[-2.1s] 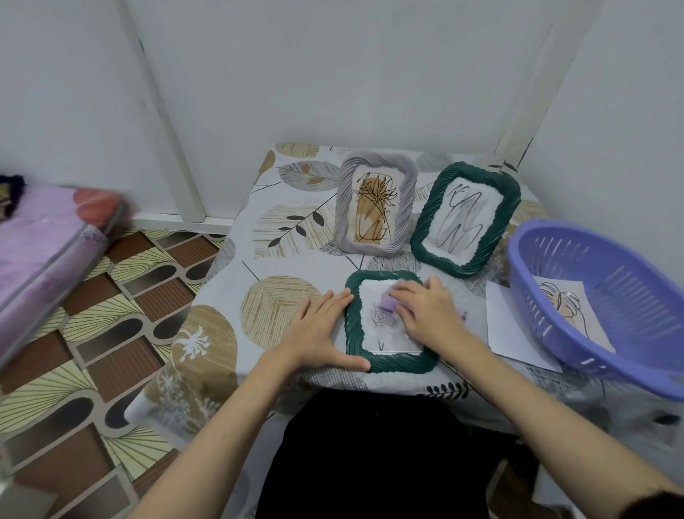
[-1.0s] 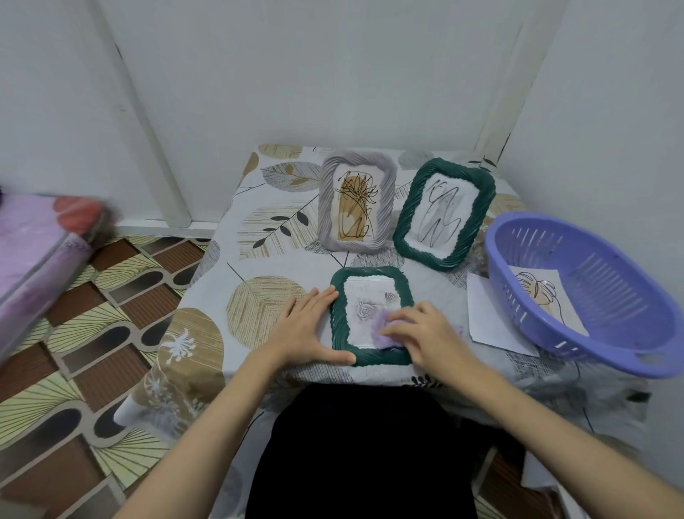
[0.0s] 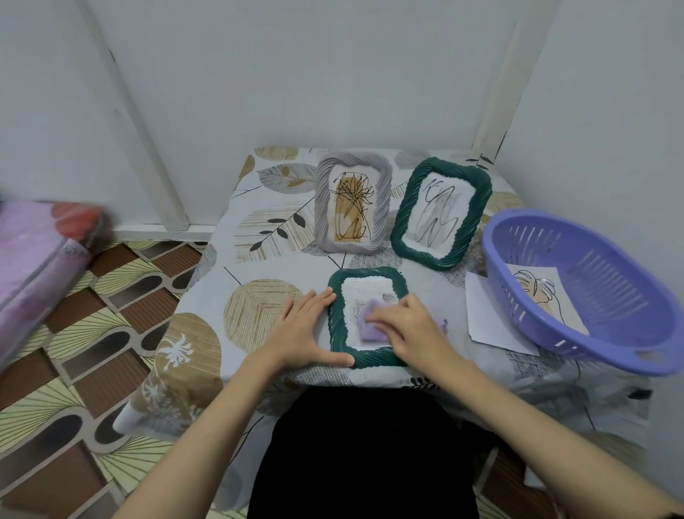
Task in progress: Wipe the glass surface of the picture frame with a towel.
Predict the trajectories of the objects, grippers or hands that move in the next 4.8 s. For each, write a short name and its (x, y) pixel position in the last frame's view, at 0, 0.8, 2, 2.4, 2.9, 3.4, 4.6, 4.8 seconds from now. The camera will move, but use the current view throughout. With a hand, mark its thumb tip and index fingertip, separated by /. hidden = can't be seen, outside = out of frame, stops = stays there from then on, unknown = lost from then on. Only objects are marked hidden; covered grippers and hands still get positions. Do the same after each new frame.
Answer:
green picture frame with rose sketch: (368, 317) (368, 317) (368, 317) (368, 317) (372, 316) (372, 315) (278, 249) (249, 224)
lilac towel: (374, 322) (366, 328) (426, 355) (372, 321) (269, 318) stops
left hand: (357, 362)/(338, 290) (354, 362)/(338, 291) (354, 365)/(337, 291) (349, 290)/(335, 264) (285, 324)/(278, 300) (352, 319)/(338, 293) (244, 279)/(229, 204) (220, 249)/(203, 178)
right hand: (377, 324)/(368, 318) (372, 326)/(360, 318) (427, 340)/(390, 331) (373, 317)/(368, 277) (398, 314)/(395, 287) (404, 326)/(401, 309) (302, 227)/(303, 160) (273, 209)/(258, 157)

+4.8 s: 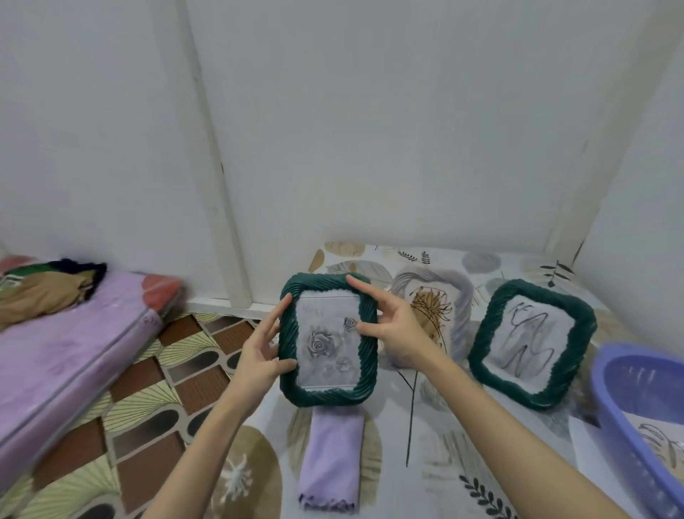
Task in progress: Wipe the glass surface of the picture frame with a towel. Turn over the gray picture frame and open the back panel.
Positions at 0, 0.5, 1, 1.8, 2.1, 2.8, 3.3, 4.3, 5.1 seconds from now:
green picture frame with rose sketch: (328, 340) (328, 314) (333, 326) stops
gray picture frame: (432, 314) (432, 314) (432, 314) (428, 318) (435, 344) (519, 446) (487, 476) (465, 483) (452, 450)
brown cardboard back panel: hidden hidden hidden hidden hidden (503, 449) (486, 479) (465, 484) (453, 446)
paper print with ochre flower drawing: (431, 312) (431, 312) (431, 312) (426, 320) (435, 345) hidden hidden hidden hidden
left hand: (297, 365)/(294, 296) (311, 339)/(300, 284) (317, 350)/(304, 298) (409, 326)/(391, 281) (403, 338)/(395, 298) (459, 413)/(457, 388) (446, 401)/(431, 350) (425, 392)/(424, 380) (425, 408)/(411, 370)
right hand: (355, 329)/(347, 279) (350, 305)/(339, 257) (362, 320)/(342, 269) (452, 332)/(465, 283) (467, 351)/(479, 298) (525, 411)/(516, 379) (529, 426)/(518, 378) (501, 406)/(491, 389) (451, 481)/(488, 430)

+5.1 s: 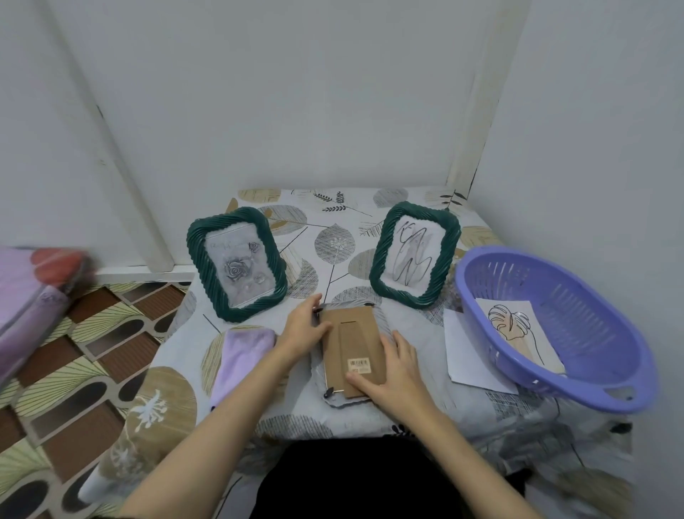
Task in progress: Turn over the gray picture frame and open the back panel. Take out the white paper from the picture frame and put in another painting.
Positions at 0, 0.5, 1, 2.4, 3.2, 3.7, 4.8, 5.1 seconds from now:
gray picture frame: (352, 352) (351, 355) (351, 354) (351, 353) (353, 353) (395, 354) (358, 361) (365, 364)
brown cardboard back panel: (353, 349) (351, 349) (351, 346) (352, 342) (306, 333) (302, 355) (282, 359) (282, 359)
paper print with ochre flower drawing: hidden hidden hidden hidden (354, 352) (394, 353) (358, 356) (359, 356)
left hand: (330, 324)/(318, 295) (338, 413)/(330, 373) (332, 403)/(325, 380) (357, 385)/(342, 347) (290, 353)/(280, 322) (289, 364)/(285, 344) (339, 356)/(329, 347) (339, 357)/(332, 343)
right hand: (346, 373)/(380, 331) (386, 407)/(384, 372) (381, 403)/(381, 378) (361, 374)/(366, 353) (383, 345)/(388, 330) (435, 350)/(434, 345) (370, 370)/(386, 348) (370, 371)/(387, 345)

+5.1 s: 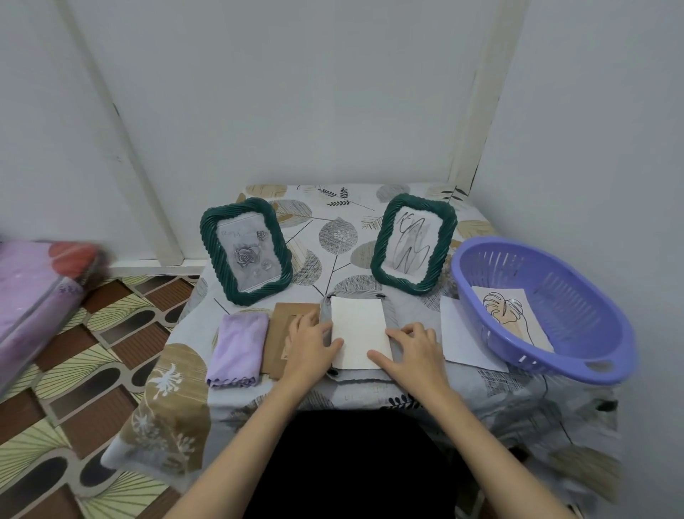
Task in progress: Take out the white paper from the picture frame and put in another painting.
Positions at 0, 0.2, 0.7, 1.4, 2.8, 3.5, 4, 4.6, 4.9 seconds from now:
paper print with ochre flower drawing: (359, 333) (362, 334) (387, 308) (470, 327) (464, 336) stops
paper print with leaf drawing: (508, 316) (508, 316) (508, 316) (508, 316) (516, 299) (446, 272) (359, 289) (359, 330) (360, 333)
left hand: (340, 337)/(334, 324) (349, 333)/(341, 316) (368, 313)/(372, 292) (458, 343)/(446, 302) (503, 322)/(462, 271) (423, 278)/(412, 256) (337, 317)/(345, 280) (340, 340)/(344, 331) (340, 352)/(344, 336)
right hand: (369, 350)/(386, 327) (369, 350)/(385, 327) (462, 321)/(459, 291) (500, 313)/(484, 281) (549, 318)/(553, 314) (432, 294)/(428, 288) (368, 320)/(366, 302) (385, 346)/(378, 325) (383, 351)/(378, 328)

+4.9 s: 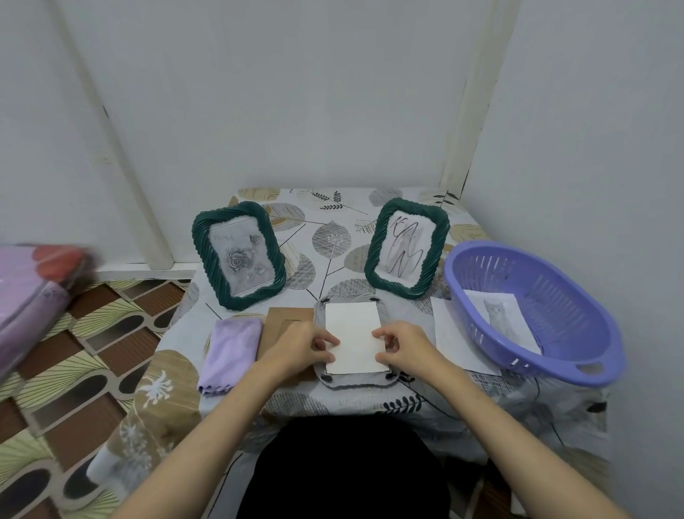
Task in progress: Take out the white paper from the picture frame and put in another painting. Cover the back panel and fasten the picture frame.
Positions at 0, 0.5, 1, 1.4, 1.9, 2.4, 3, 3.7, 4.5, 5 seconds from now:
brown cardboard back panel: (283, 334) (283, 334) (283, 334) (290, 344) (283, 321) (326, 303) (355, 329) (356, 333) (355, 336) (355, 340)
left hand: (335, 357)/(339, 341) (346, 356)/(339, 319) (343, 358)/(338, 322) (309, 345)/(268, 322) (296, 329)/(268, 325) (337, 313)/(317, 278) (340, 349)/(339, 311) (335, 354)/(340, 312) (333, 355)/(337, 316) (355, 351)/(347, 313)
right hand: (378, 355)/(372, 332) (376, 359)/(368, 338) (361, 350)/(361, 322) (363, 350)/(368, 321) (366, 353)/(370, 326) (368, 312)/(372, 287) (365, 343)/(366, 318) (382, 353)/(379, 332) (384, 354)/(390, 348) (381, 340)/(381, 326)

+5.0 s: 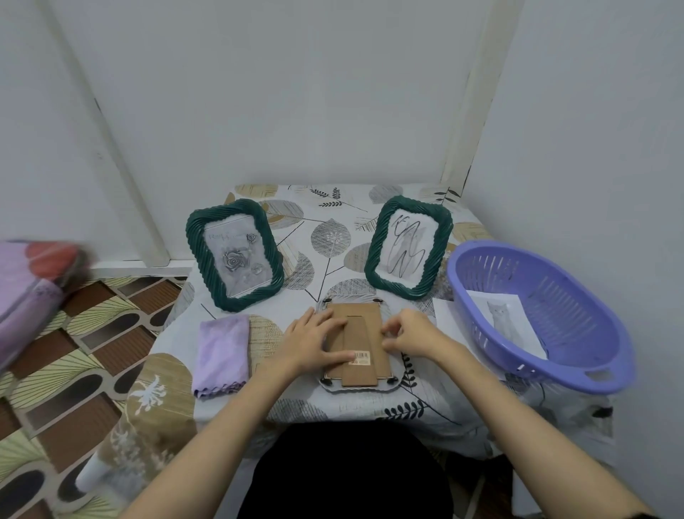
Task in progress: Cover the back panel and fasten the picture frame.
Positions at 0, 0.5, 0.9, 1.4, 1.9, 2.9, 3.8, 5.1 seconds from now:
gray picture frame: (357, 346) (357, 346) (357, 346) (349, 348) (348, 348) (351, 349) (345, 353) (345, 358)
left hand: (355, 354)/(346, 315) (353, 354)/(346, 318) (353, 355)/(341, 318) (335, 321)/(318, 296) (336, 322)/(322, 301) (335, 321)/(319, 299) (356, 371)/(345, 335) (337, 382)/(333, 359)
right hand: (381, 343)/(381, 328) (369, 312)/(370, 297) (365, 321)/(377, 296) (358, 320)/(366, 292) (359, 320)/(368, 292) (365, 319)/(369, 293) (379, 377)/(374, 359) (353, 382)/(353, 352)

